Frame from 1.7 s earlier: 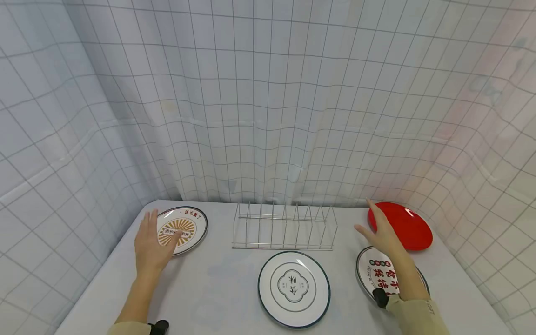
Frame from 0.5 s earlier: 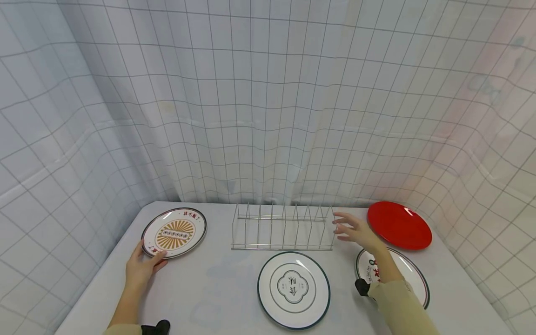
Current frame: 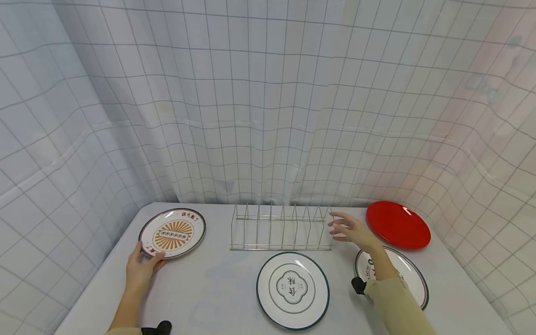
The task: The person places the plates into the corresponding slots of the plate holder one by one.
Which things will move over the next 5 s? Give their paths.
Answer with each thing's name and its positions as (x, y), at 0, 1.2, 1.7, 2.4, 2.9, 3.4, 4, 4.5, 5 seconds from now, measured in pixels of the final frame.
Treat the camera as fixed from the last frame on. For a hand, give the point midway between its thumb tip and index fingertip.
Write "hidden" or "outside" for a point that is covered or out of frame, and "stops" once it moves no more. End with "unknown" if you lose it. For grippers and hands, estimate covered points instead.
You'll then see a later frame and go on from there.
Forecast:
white plate with orange sunburst: (172, 234) (176, 227) (210, 190) (287, 196) (304, 203) (313, 206) (314, 214) stops
left hand: (143, 249) (145, 228) (181, 192) (264, 191) (287, 194) (306, 200) (311, 212) (309, 212) (273, 226)

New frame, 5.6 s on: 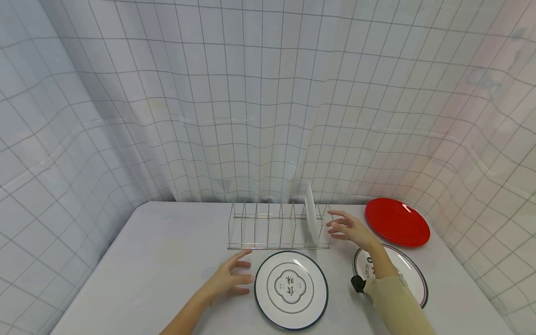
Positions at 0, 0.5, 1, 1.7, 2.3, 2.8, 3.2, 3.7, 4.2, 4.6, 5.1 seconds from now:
white plate with dark emblem: (291, 289) (291, 290) (292, 289) (287, 288) (275, 277) (269, 223) (284, 203) (298, 205) (299, 213) stops
left hand: (244, 262) (255, 280) (258, 279) (253, 272) (244, 258) (241, 213) (265, 193) (288, 196) (294, 205) (294, 205) (294, 219)
right hand: (322, 219) (322, 219) (321, 219) (322, 219) (322, 219) (322, 219) (322, 218) (322, 219) (322, 219) (322, 218) (354, 218)

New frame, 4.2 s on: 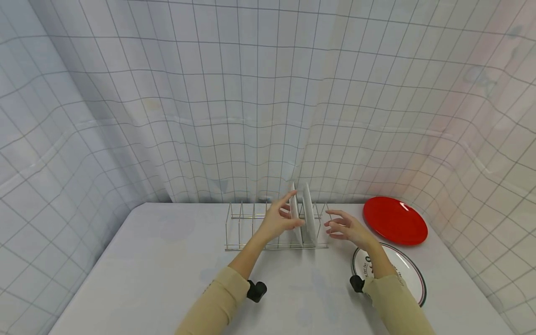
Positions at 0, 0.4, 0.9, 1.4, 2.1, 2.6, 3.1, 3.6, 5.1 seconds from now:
white plate with red characters: (398, 273) (398, 273) (398, 273) (398, 273) (398, 273) (389, 277) (386, 269) (384, 251) (254, 170)
left hand: (292, 205) (292, 205) (292, 219) (336, 255) (346, 260) (350, 267) (348, 260) (345, 242) (223, 173)
right hand: (320, 218) (320, 218) (352, 217) (408, 238) (419, 272) (408, 277) (401, 272) (403, 254) (325, 217)

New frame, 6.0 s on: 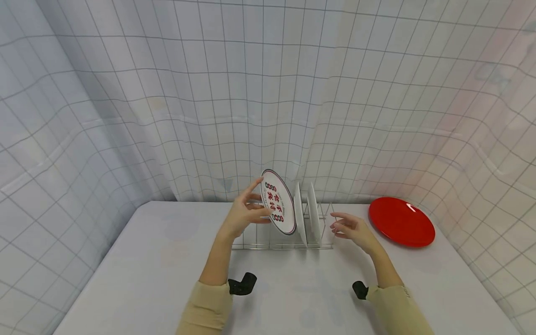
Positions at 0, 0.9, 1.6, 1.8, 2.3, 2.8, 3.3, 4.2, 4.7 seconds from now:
white plate with red characters: (278, 202) (288, 213) stops
red plate: (402, 221) (402, 221) (402, 221) (402, 221) (402, 221) (402, 221) (402, 222) (392, 228) (379, 240)
left hand: (259, 194) (282, 208) (282, 208) (282, 200) (319, 188) (360, 210) (355, 225) (350, 240) (348, 244)
right hand: (324, 220) (324, 220) (328, 219) (348, 217) (406, 224) (425, 238) (416, 238) (405, 245) (396, 249)

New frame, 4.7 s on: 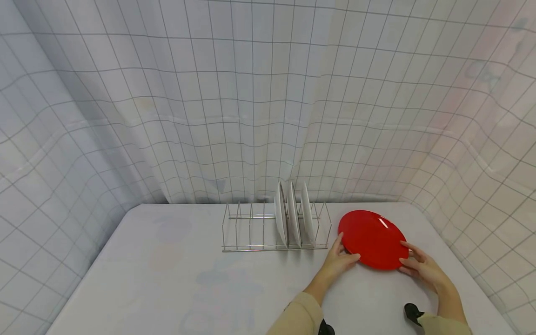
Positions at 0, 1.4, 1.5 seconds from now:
red plate: (374, 240) (363, 198) (357, 193)
left hand: (342, 244) (331, 200) (324, 195)
right hand: (390, 248) (387, 209) (382, 204)

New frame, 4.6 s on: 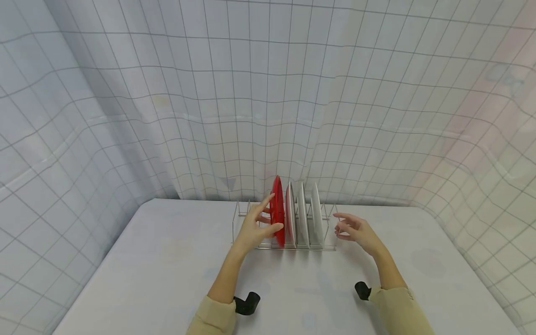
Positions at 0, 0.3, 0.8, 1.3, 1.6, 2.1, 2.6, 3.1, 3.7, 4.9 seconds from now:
white plate with orange sunburst: (317, 213) (317, 213) (317, 213) (317, 213) (316, 218) (309, 228) (310, 228) (310, 228) (310, 228) (292, 240)
white plate with dark emblem: (303, 213) (303, 213) (303, 213) (303, 213) (303, 217) (294, 221) (294, 221) (294, 221) (294, 221) (282, 209)
white plate with red characters: (291, 214) (291, 214) (291, 214) (291, 214) (290, 216) (281, 214) (281, 214) (281, 214) (281, 214) (280, 199)
red plate: (278, 211) (278, 211) (277, 211) (277, 211) (276, 211) (267, 205) (266, 205) (266, 205) (266, 205) (276, 187)
wire plate rack: (285, 230) (285, 230) (285, 230) (286, 230) (284, 231) (279, 233) (279, 233) (279, 233) (279, 233) (288, 245)
left hand: (269, 208) (268, 209) (237, 214) (235, 224) (230, 220) (226, 205) (234, 216) (284, 246) (311, 249) (278, 258)
right hand: (327, 220) (327, 220) (329, 210) (325, 206) (325, 212) (322, 228) (321, 225) (318, 224) (318, 225) (302, 251)

